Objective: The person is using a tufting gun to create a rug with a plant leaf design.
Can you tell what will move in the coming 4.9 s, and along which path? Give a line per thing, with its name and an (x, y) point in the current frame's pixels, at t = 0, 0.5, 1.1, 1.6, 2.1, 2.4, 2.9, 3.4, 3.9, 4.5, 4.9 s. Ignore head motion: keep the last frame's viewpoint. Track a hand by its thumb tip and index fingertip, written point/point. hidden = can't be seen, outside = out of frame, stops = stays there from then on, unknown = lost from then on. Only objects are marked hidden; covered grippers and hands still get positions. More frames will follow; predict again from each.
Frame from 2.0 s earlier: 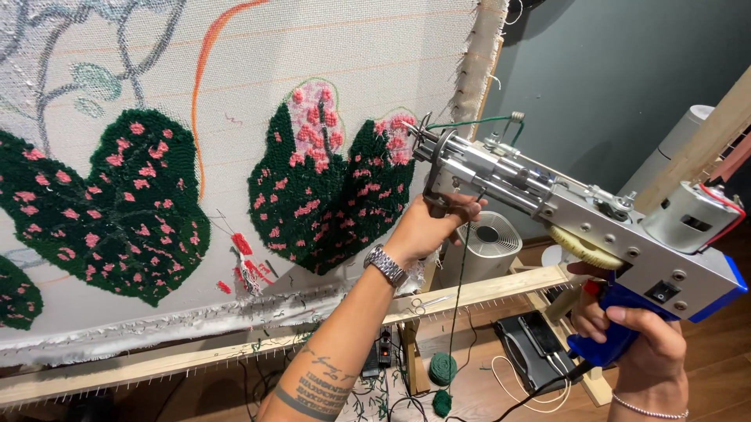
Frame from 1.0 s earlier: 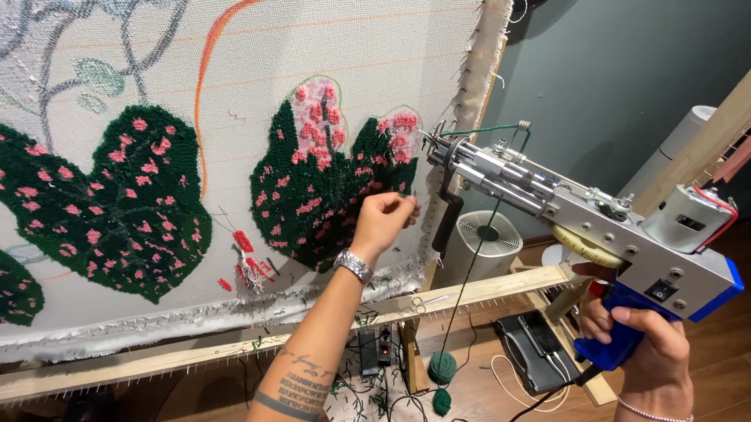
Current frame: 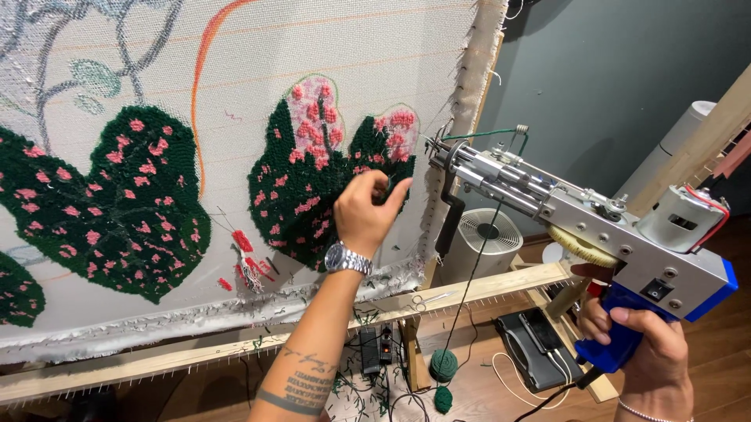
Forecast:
silver and blue tufting gun: (594, 238) (594, 237) (588, 235) (582, 236) (563, 236) (564, 234) (564, 232) (579, 233) (553, 230) (543, 224) (540, 221)
left hand: (406, 181)/(387, 185) (383, 169)/(376, 173) (384, 153)/(379, 154) (424, 213)/(424, 198) (463, 227)/(464, 228) (457, 227)/(464, 223) (459, 225)/(461, 222) (461, 226)/(468, 220) (449, 234)/(457, 235) (449, 229)/(451, 232) (447, 228)/(449, 231)
right hand: (622, 312)/(609, 289) (623, 315)/(613, 293) (619, 316)/(608, 292) (615, 317)/(603, 280) (586, 304)/(572, 285) (587, 304)/(563, 284) (593, 304)/(574, 278) (606, 306)/(573, 282) (585, 298)/(573, 271) (570, 293)/(556, 275) (570, 288)/(562, 264)

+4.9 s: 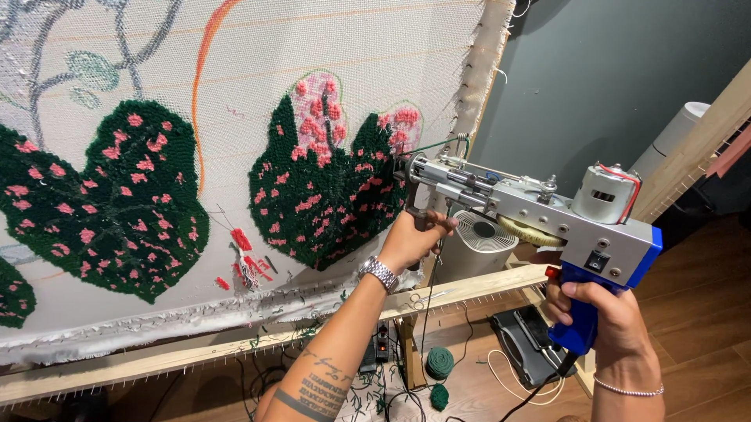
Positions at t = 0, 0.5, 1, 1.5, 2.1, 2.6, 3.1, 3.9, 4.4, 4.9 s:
silver and blue tufting gun: (541, 219) (526, 215) (521, 214) (536, 211) (567, 220) (563, 222) (554, 222) (543, 217) (530, 218) (529, 215)
left hand: (448, 226)/(450, 229) (451, 215)/(444, 222) (447, 212)/(439, 199) (453, 210)/(442, 195) (464, 210)/(473, 206) (464, 218)/(465, 217) (458, 225)/(461, 230) (455, 226)/(457, 225) (454, 219)/(447, 222) (453, 214)/(450, 206)
right hand: (571, 287)/(563, 262) (555, 280)/(538, 253) (544, 285)/(527, 267) (559, 285)/(547, 265) (598, 297)/(583, 275) (597, 295)/(575, 269) (590, 297)/(571, 278) (578, 289)/(565, 260) (561, 290)/(550, 269) (561, 288)/(540, 259)

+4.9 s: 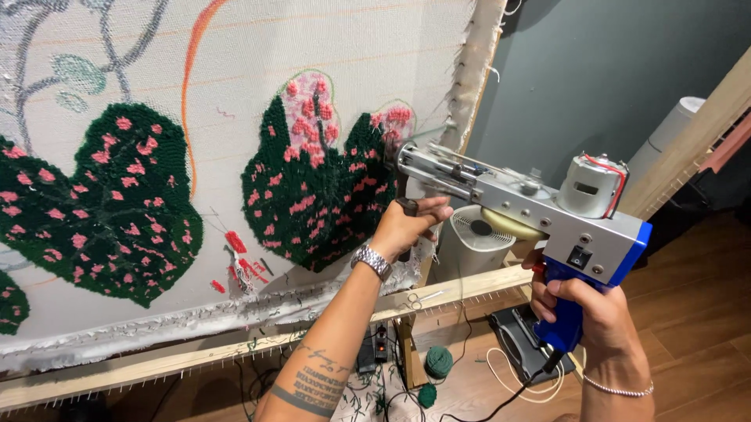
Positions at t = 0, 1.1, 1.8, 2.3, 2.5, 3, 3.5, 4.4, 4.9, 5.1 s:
silver and blue tufting gun: (526, 213) (579, 231) (598, 239) (596, 240) (596, 241) (602, 243) (600, 247) (591, 248) (584, 252) (584, 256)
left hand: (450, 213)/(447, 206) (470, 221)/(470, 223) (364, 154)/(384, 163) (392, 167)/(378, 169) (385, 157)/(374, 157) (399, 176)/(390, 175) (385, 178)/(381, 177) (376, 188)/(377, 193) (383, 174)/(395, 164) (384, 165)/(393, 162)
right hand: (558, 287)/(536, 258) (615, 312)/(603, 271) (635, 322)/(623, 280) (632, 322)/(610, 283) (633, 324)/(610, 276) (641, 326)/(624, 280) (638, 329)/(624, 288) (632, 330)/(616, 285) (631, 332)/(604, 288) (631, 334)/(602, 289)

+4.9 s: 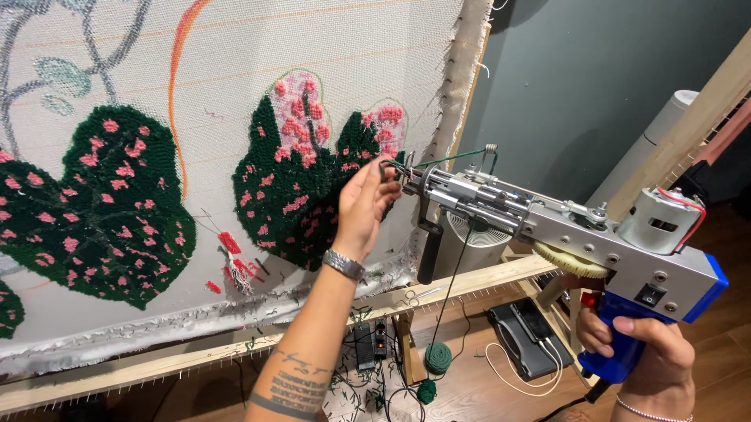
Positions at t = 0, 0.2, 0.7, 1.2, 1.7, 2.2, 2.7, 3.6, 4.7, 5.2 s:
silver and blue tufting gun: (580, 244) (580, 248) (590, 254) (588, 251) (582, 249) (579, 250) (584, 252) (584, 253) (544, 235) (544, 231)
left hand: (376, 170)/(389, 159) (377, 161)/(387, 157) (366, 179)/(371, 198) (389, 178)/(393, 177) (395, 178)/(391, 178) (389, 176)/(388, 164) (396, 177)/(390, 182) (414, 183)/(415, 177) (440, 231)/(447, 223) (434, 228)/(441, 220)
right hand: (628, 324)/(601, 280) (628, 326)/(599, 281) (636, 330)/(607, 282) (635, 325)/(604, 279) (636, 330)/(610, 280) (630, 329)/(611, 283) (637, 333)/(626, 292) (637, 334)/(618, 284) (569, 291)/(542, 272) (573, 295)/(547, 272)

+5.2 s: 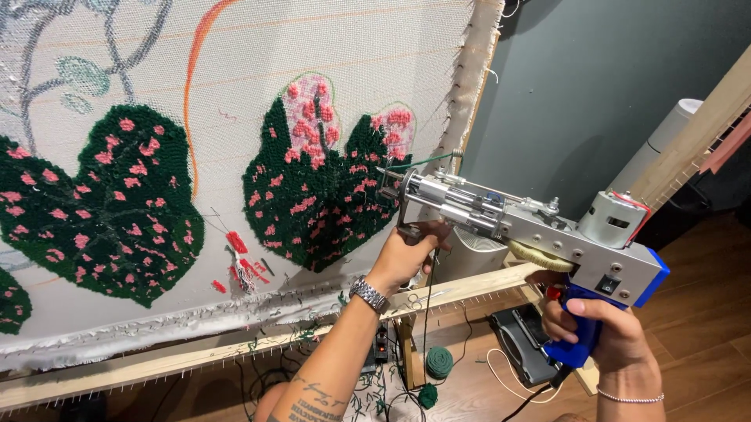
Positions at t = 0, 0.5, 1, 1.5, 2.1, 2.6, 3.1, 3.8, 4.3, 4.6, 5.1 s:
silver and blue tufting gun: (549, 240) (556, 238) (548, 236) (538, 229) (525, 224) (510, 227) (510, 227) (518, 218) (547, 223) (558, 219) (555, 223)
left hand: (439, 235)/(445, 227) (446, 240)/(458, 241) (440, 245)/(432, 247) (454, 242)/(429, 243) (451, 231)/(436, 241) (441, 216)/(436, 228) (434, 206)/(429, 221) (436, 200)/(430, 215) (454, 210)/(444, 203) (455, 210)/(469, 205) (453, 220)/(461, 217)
right hand: (578, 305)/(552, 282) (591, 307)/(561, 265) (584, 301)/(566, 266) (574, 298)/(549, 271) (558, 290)/(542, 270) (545, 301)/(531, 275) (542, 300)/(524, 271) (551, 295)/(534, 263) (587, 303)/(569, 267) (605, 303)/(578, 262) (581, 298)/(565, 277)

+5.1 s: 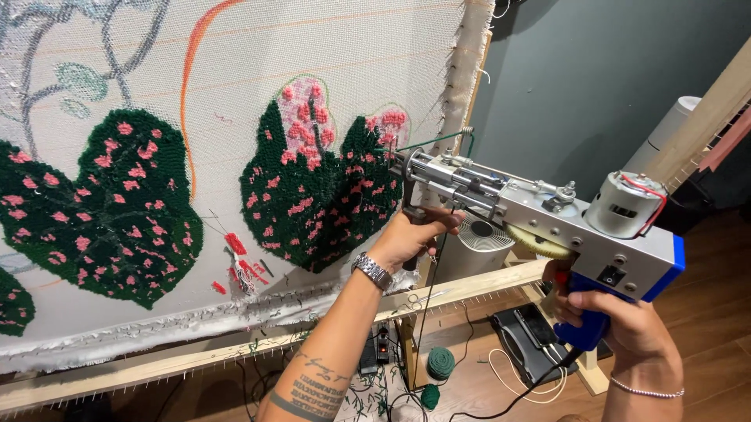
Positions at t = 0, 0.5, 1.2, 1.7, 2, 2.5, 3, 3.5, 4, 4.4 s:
silver and blue tufting gun: (550, 224) (551, 225) (536, 227) (522, 224) (516, 222) (519, 219) (527, 210) (552, 220) (552, 222) (540, 226)
left hand: (451, 222)/(459, 219) (452, 232)/(465, 229) (448, 243)/(455, 241) (449, 232)/(448, 234) (448, 228)/(447, 225) (446, 223)/(446, 215) (449, 214)/(450, 203) (457, 218)/(463, 208) (459, 221)/(467, 223) (450, 236)/(457, 235)
right hand: (577, 298)/(562, 278) (586, 301)/(567, 284) (571, 300)/(549, 275) (553, 296)/(533, 274) (548, 296)/(525, 270) (550, 295)/(528, 270) (558, 288)/(540, 264) (591, 302)/(576, 268) (595, 304)/(574, 274) (583, 304)/(559, 271)

